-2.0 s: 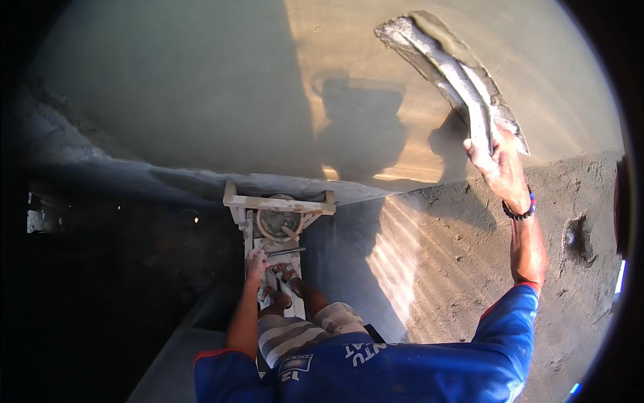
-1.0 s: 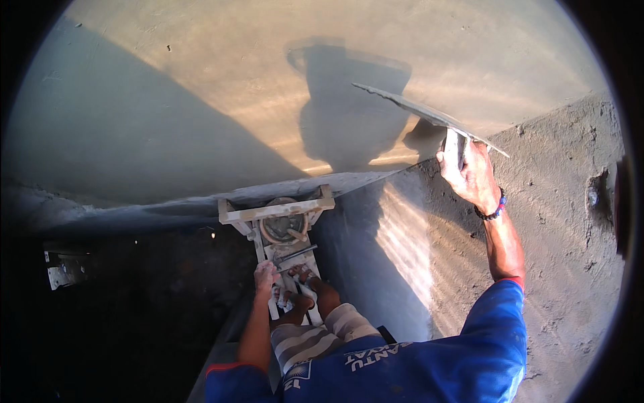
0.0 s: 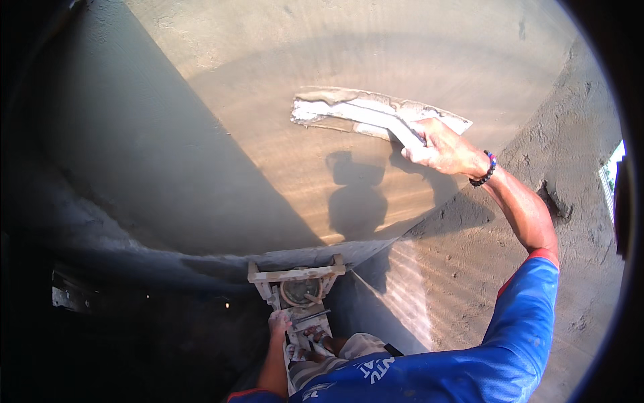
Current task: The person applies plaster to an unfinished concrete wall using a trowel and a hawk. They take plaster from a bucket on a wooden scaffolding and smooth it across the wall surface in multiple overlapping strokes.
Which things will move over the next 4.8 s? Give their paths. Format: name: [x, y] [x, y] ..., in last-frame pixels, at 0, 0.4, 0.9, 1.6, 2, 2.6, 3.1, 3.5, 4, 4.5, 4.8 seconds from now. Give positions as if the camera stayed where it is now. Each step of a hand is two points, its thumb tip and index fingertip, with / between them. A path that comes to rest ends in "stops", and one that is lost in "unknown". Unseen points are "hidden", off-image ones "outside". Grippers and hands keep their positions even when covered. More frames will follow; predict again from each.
long rectangular plastering trowel: [380, 114] [428, 70] [333, 243] [504, 63] [341, 255] [357, 165] [376, 229] [295, 207] [336, 253] [308, 203] [340, 206]
left hand: [282, 311]/[282, 311] [280, 325]/[281, 324] [265, 349]/[264, 349] [283, 312]/[283, 312] [283, 338]/[282, 338] [279, 347]/[278, 346] [290, 339]/[292, 338] [281, 346]/[282, 344] [275, 355]/[276, 353] [274, 354]/[275, 352] [278, 343]/[280, 342]
right hand: [407, 155]/[412, 149] [425, 136]/[427, 139] [341, 254]/[343, 248] [498, 97]/[503, 109] [344, 263]/[346, 255] [364, 203]/[371, 206] [377, 243]/[380, 239] [308, 224]/[312, 212] [341, 266]/[342, 254] [318, 225]/[327, 220] [351, 232]/[354, 221]

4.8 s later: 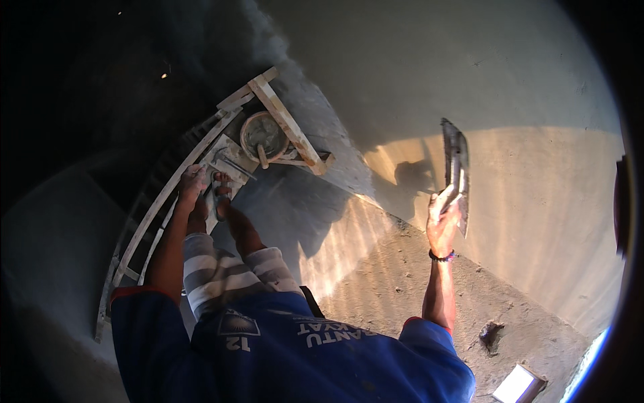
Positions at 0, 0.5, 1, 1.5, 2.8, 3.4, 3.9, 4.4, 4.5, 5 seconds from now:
long rectangular plastering trowel: [456, 174] [419, 174] [442, 172] [329, 96] [594, 253] hidden [476, 221] [570, 181] [486, 157] hidden
left hand: [202, 168]/[202, 168] [192, 174]/[192, 173] [219, 167]/[217, 167] [176, 178]/[175, 175] [226, 149]/[225, 147] [246, 147]/[245, 145] [228, 151]/[226, 149] [231, 160]/[229, 158] [233, 160]/[231, 157] [211, 161]/[210, 160]
right hand: [434, 195]/[441, 192] [409, 189]/[417, 186] [420, 194]/[427, 193] [320, 109]/[327, 108] [582, 259]/[577, 258] unknown

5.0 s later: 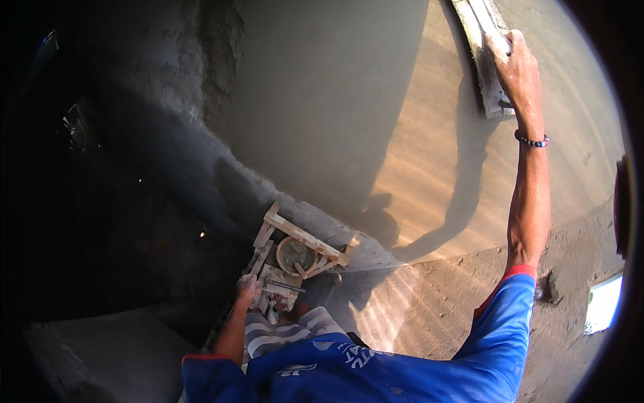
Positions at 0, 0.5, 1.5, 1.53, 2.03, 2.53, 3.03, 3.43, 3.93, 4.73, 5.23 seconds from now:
long rectangular plastering trowel: [488, 48] [384, 101] outside [343, 16] [391, 51] [406, 195] [509, 76] [464, 140] [459, 161] [474, 130] [547, 112]
left hand: [255, 276]/[255, 277] [248, 279]/[248, 279] [254, 275]/[255, 274] [256, 275]/[257, 274] [239, 290]/[239, 291] [264, 268]/[263, 267] [261, 260]/[261, 261] [267, 264]/[266, 263] [267, 254]/[266, 255] [454, 81]/[467, 35] [489, 84]/[496, 43]
right hand: [485, 45]/[502, 44] [389, 115]/[396, 102] outside [340, 17]/[347, 14] [405, 83]/[412, 69] [405, 201]/[405, 195] [510, 97]/[521, 88] [476, 177]/[481, 171] [459, 187]/[470, 173] [480, 154]/[495, 138] [544, 143]/[555, 143]

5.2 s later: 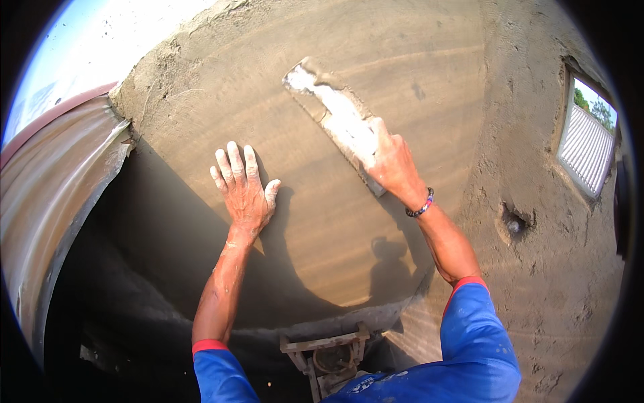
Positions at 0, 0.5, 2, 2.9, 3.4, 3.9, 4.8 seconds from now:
long rectangular plastering trowel: [342, 121] [467, 73] [443, 152] [424, 258] [418, 236] [421, 210] [288, 333]
left hand: [278, 178]/[248, 147] [273, 175]/[241, 148] [246, 200]/[208, 179] [258, 208]/[215, 182] [257, 205]/[217, 180] [222, 251]/[185, 232] [306, 344]/[311, 341]
right hand: [366, 147]/[377, 130] [467, 48]/[470, 57] [444, 166]/[447, 170] [424, 266]/[428, 265] [411, 250]/[412, 249] [414, 231]/[418, 228] [306, 340]/[306, 339]

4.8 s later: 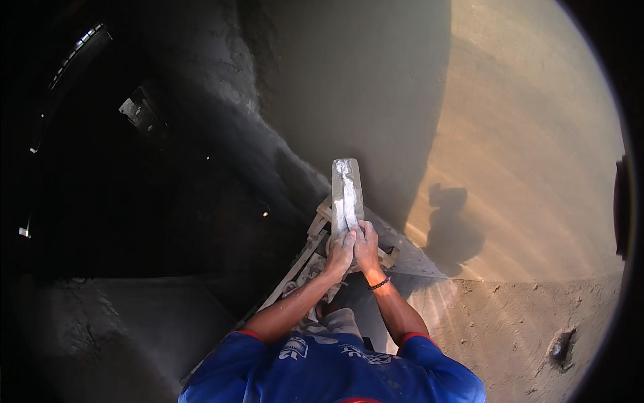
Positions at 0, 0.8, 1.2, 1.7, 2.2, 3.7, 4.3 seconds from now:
long rectangular plastering trowel: [346, 204] [317, 275] [322, 274] [322, 269] [320, 265] [338, 263] [327, 266]
small wooden-handled scooping trowel: hidden [346, 255] [353, 255] [366, 251] [355, 257] [345, 256] [353, 262]
left hand: [353, 231]/[356, 231] [309, 274]/[310, 277] [315, 274]/[317, 276] [317, 267]/[319, 273] [315, 260]/[319, 267] [333, 261]/[339, 263] [321, 265]/[327, 268]
right hand: [355, 227]/[355, 225] [356, 273]/[358, 271] [352, 263]/[359, 263] [364, 262]/[368, 256] [356, 262]/[358, 262] [347, 279]/[350, 268] [352, 287]/[358, 279]

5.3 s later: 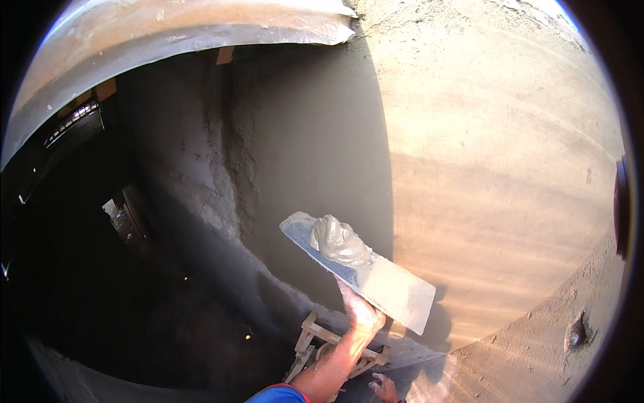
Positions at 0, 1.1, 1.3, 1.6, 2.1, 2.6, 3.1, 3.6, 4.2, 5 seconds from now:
long rectangular plastering trowel: [360, 270] [406, 46] [439, 44] [497, 84] [428, 89] [495, 50] [536, 218] [423, 42] [368, 105] [441, 170]
left hand: [340, 274]/[360, 259] [410, 47]/[389, 59] [435, 49]/[410, 43] [502, 112]/[493, 100] [440, 104]/[418, 87] [500, 52]/[491, 56] [532, 229]/[538, 203] [440, 58]/[420, 61] [373, 120]/[355, 103] [443, 205]/[437, 201]
right hand: [367, 385]/[371, 376] [378, 387]/[382, 379] [378, 388]/[382, 379] [391, 370]/[393, 360] [449, 333]/[454, 318] [445, 338]/[447, 325] [447, 348]/[448, 335] [433, 332]/[433, 318] [408, 324]/[407, 309] [434, 242]/[448, 208]

